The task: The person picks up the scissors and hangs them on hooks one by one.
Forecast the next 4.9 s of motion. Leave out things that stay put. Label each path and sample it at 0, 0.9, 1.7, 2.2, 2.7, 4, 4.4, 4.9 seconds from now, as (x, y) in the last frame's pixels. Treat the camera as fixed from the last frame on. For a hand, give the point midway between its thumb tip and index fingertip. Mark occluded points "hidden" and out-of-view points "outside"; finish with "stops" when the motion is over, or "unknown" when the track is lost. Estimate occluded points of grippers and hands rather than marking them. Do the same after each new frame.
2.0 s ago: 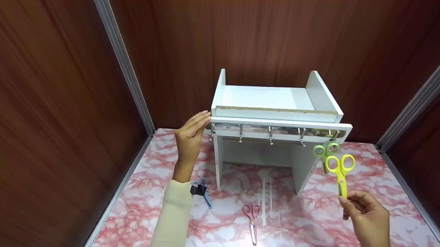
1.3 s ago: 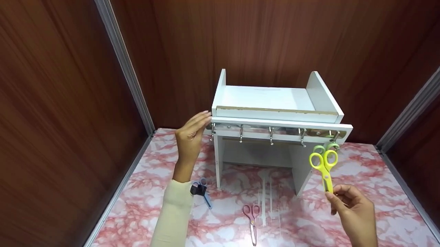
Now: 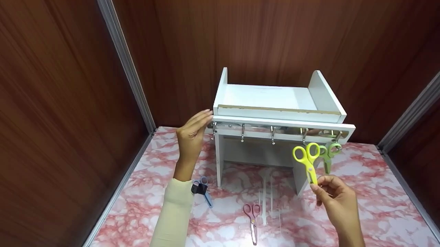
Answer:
yellow scissors: (309, 162) (304, 161) (301, 160) (301, 159) (301, 157) (297, 154) stops
right hand: (317, 181) (313, 179) (309, 177) (311, 177) (310, 177) (306, 178) (301, 189) (292, 200)

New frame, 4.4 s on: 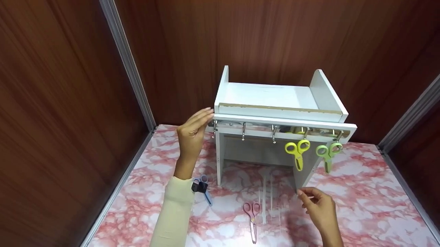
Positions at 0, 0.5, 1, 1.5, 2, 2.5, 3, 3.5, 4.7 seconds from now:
right hand: (302, 188) (292, 199) (284, 207) (276, 215) (270, 221) (265, 228) (262, 229) stops

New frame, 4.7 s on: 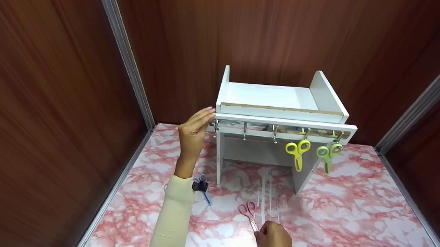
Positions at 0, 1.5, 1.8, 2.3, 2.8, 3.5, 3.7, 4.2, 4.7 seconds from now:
pink scissors: (251, 218) (252, 219) (252, 219) (255, 214) (258, 206) (263, 200) (265, 199) (267, 195) (271, 189)
right hand: (263, 232) (264, 230) (264, 229) (268, 223) (270, 218) (277, 214) (279, 213) (280, 208) (283, 203)

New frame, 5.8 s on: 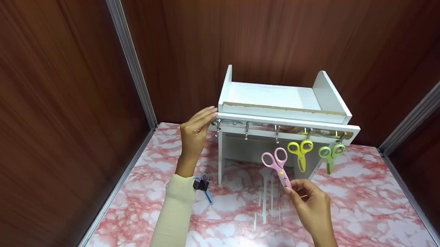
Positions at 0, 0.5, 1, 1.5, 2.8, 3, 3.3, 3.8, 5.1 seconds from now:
pink scissors: (280, 169) (279, 163) (277, 160) (275, 159) (275, 156) (275, 155) stops
right hand: (290, 185) (290, 178) (287, 175) (286, 174) (284, 172) (283, 172) (283, 171) (284, 172) (316, 163)

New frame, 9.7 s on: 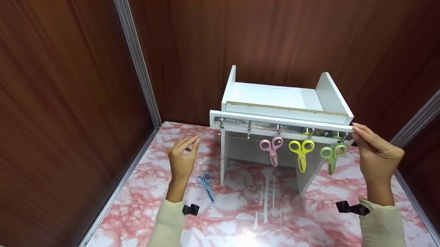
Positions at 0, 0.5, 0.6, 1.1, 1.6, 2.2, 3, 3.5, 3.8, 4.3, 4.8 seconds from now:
left hand: (202, 135) (205, 148) (205, 151) (207, 168) (205, 178) (205, 185) (209, 188) (210, 188) (211, 190) (206, 190) (205, 190)

